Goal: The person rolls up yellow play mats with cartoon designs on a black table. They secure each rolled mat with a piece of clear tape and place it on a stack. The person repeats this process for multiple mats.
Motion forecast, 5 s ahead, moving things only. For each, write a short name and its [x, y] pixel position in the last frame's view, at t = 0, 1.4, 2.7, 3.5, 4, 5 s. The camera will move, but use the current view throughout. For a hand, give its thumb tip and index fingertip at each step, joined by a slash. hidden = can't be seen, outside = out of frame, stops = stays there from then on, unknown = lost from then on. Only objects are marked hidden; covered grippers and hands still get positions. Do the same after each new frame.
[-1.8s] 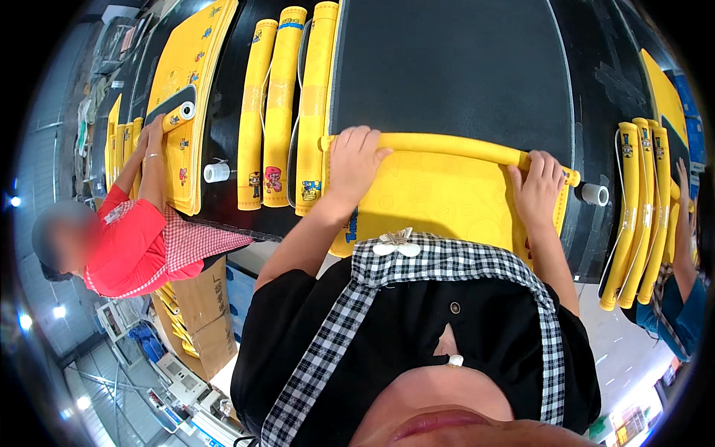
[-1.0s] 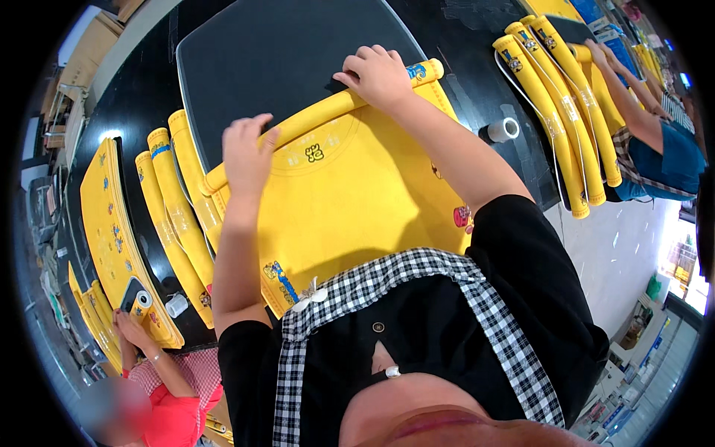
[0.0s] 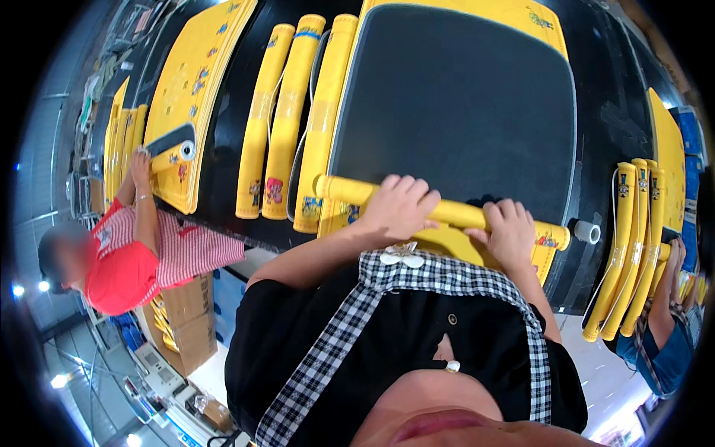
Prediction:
yellow cartoon play mat with black backing: [449, 203] [450, 162] [461, 149] [449, 206] [451, 209] [447, 174]
left hand: [432, 218]/[429, 194] [405, 155]/[391, 140] [475, 170]/[459, 140] [427, 225]/[433, 190] [347, 196]/[333, 173] [422, 182]/[438, 152]
right hand: [465, 229]/[487, 210] [515, 193]/[525, 185] [486, 166]/[497, 158] [458, 227]/[468, 202] [548, 229]/[566, 222] [457, 200]/[472, 175]

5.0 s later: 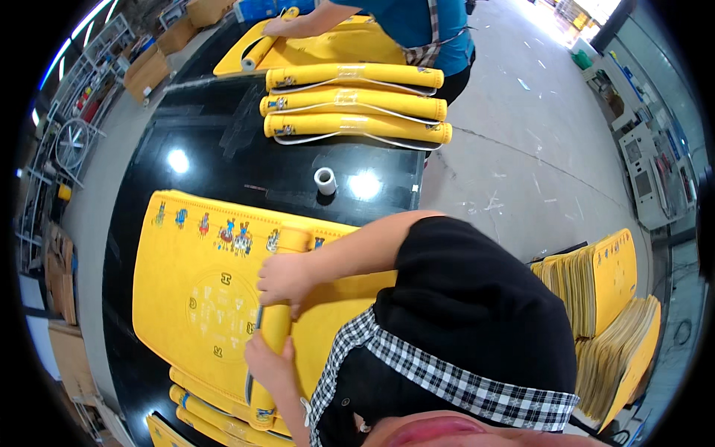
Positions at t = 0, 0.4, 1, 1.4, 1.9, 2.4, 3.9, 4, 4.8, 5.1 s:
yellow cartoon play mat with black backing: [275, 322] [302, 318] [291, 335] [290, 337] [290, 336] [288, 338] [273, 327] [271, 328] [219, 306] [267, 321]
roll of clear tape: [325, 181] [325, 181] [262, 314] [253, 339] [248, 335] [252, 340] [298, 338] [294, 339] [236, 318] [291, 332]
left hand: [284, 340]/[257, 328] [310, 342]/[281, 333] [286, 336]/[251, 330] [273, 337]/[259, 332] [264, 335]/[248, 332] [257, 339]/[235, 347] [301, 356]/[302, 354] [291, 346]/[297, 337] [244, 318]/[241, 315] [307, 338]/[294, 331]
right hand: [296, 314]/[275, 300] [341, 181]/[326, 145] [280, 310]/[255, 305] [260, 329]/[241, 326] [234, 313]/[241, 299] [262, 331]/[248, 327] [293, 304]/[263, 293] [289, 303]/[261, 292] [241, 286]/[215, 276] [280, 294]/[254, 276]

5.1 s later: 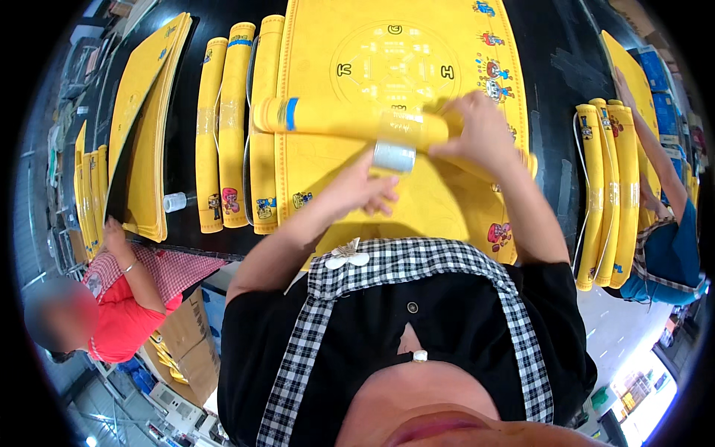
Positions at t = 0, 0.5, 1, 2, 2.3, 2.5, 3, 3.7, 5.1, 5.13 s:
yellow cartoon play mat with black backing: [399, 126] [403, 123] [430, 31] [435, 83] [393, 179] [367, 195] [320, 156] [207, 133] [216, 101] [216, 101]
roll of clear tape: [393, 156] [388, 148] [422, 55] [404, 113] [404, 113] [404, 113] [404, 113] [463, 114] [542, 127] [542, 127]
left hand: [395, 179]/[390, 158] [389, 164]/[388, 140] [432, 55]/[437, 60] [442, 114]/[398, 60] [222, 49]/[240, 38] [212, 121]/[239, 98] [288, 127]/[303, 112] [217, 153]/[191, 130] [396, 117]/[380, 82] [415, 150]/[409, 114]
right hand: [441, 139]/[452, 104] [431, 158]/[438, 120] [430, 53]/[446, 29] [457, 75]/[425, 94] [429, 143]/[381, 181] [402, 158]/[363, 200] [332, 148]/[333, 147] [463, 125]/[472, 101] [495, 169]/[511, 153] [497, 171]/[511, 155]

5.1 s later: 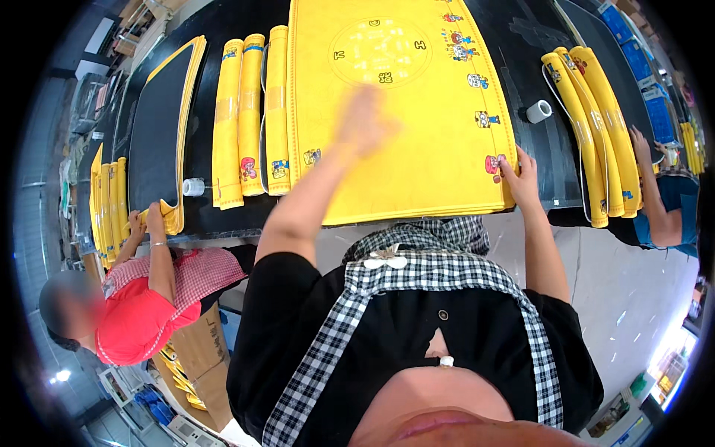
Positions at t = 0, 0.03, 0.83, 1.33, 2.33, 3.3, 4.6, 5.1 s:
yellow cartoon play mat with black backing: [382, 56] [382, 56] [382, 56] [382, 56] [376, 72] [401, 85] [423, 56] [414, 101]
left hand: [398, 121]/[379, 92] [420, 150]/[410, 118] [397, 105]/[380, 81] [426, 131]/[409, 102] [309, 207]/[299, 201] [249, 158]/[269, 138] unknown
right hand: [501, 163]/[514, 145] [504, 165]/[514, 147] [507, 167]/[515, 146] [508, 167]/[516, 146] [519, 150]/[512, 157] [555, 112]/[534, 108] unknown

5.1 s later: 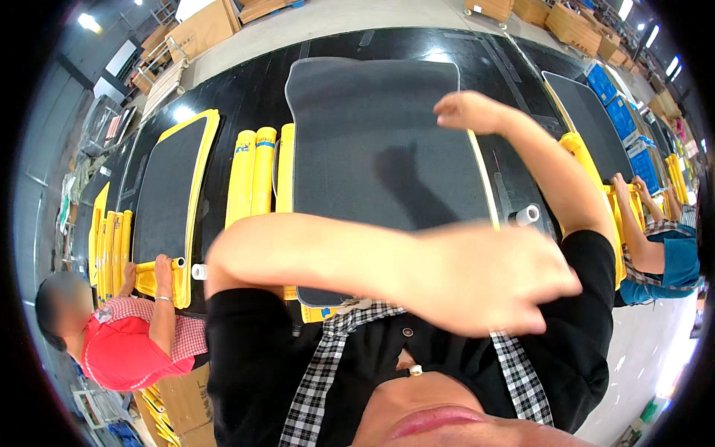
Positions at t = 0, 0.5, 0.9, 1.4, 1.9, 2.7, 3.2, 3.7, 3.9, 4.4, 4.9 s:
yellow cartoon play mat with black backing: [385, 162] [385, 162] [385, 162] [385, 162] [392, 183] [404, 182] [406, 185] [415, 191] [396, 177] [385, 167] [395, 169]
left hand: [527, 330]/[566, 287] outside [429, 252]/[430, 248] [323, 178]/[325, 172] [313, 181]/[298, 177] [324, 173]/[305, 172] [346, 143]/[336, 142] [386, 157]/[392, 151] [321, 119]/[322, 115] [315, 200]/[296, 180] [325, 188]/[311, 174]
right hand: [439, 123]/[438, 112] [440, 207]/[436, 193] [322, 348]/[284, 338] outside [461, 172]/[482, 165] [484, 146]/[494, 149] [476, 156]/[483, 139] [480, 153]/[486, 137] [479, 135]/[481, 120] [475, 194]/[487, 184] [481, 189]/[493, 179]

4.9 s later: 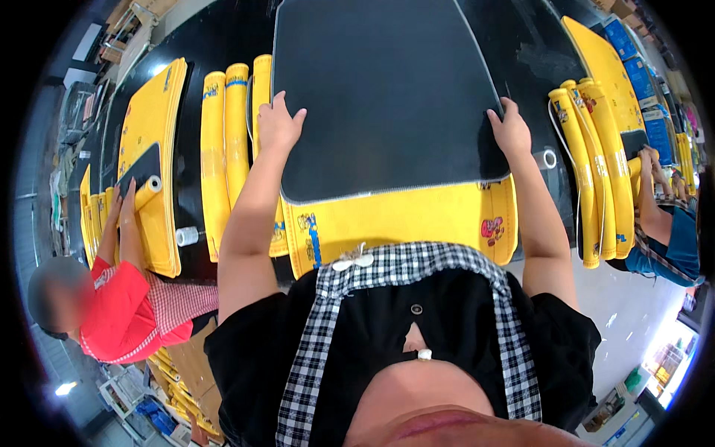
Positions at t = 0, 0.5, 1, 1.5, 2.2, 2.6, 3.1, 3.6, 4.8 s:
yellow cartoon play mat with black backing: [385, 84] [385, 102] [382, 89] [377, 94] [370, 78] [374, 76] [374, 76] [383, 75] [390, 76]
left hand: [299, 110]/[281, 96] [367, 191]/[368, 183] [373, 180]/[380, 163] [383, 185]/[383, 174] [392, 174]/[384, 168] [372, 149]/[356, 151] [360, 150]/[343, 155] [352, 143]/[332, 147] [326, 137]/[313, 137]
right hand: [490, 112]/[503, 102] [428, 184]/[428, 174] [422, 168]/[419, 160] [416, 174]/[410, 164] [420, 162]/[422, 154] [420, 143]/[435, 141] [449, 139]/[462, 144] [479, 139]/[489, 140] [442, 110]/[458, 115]

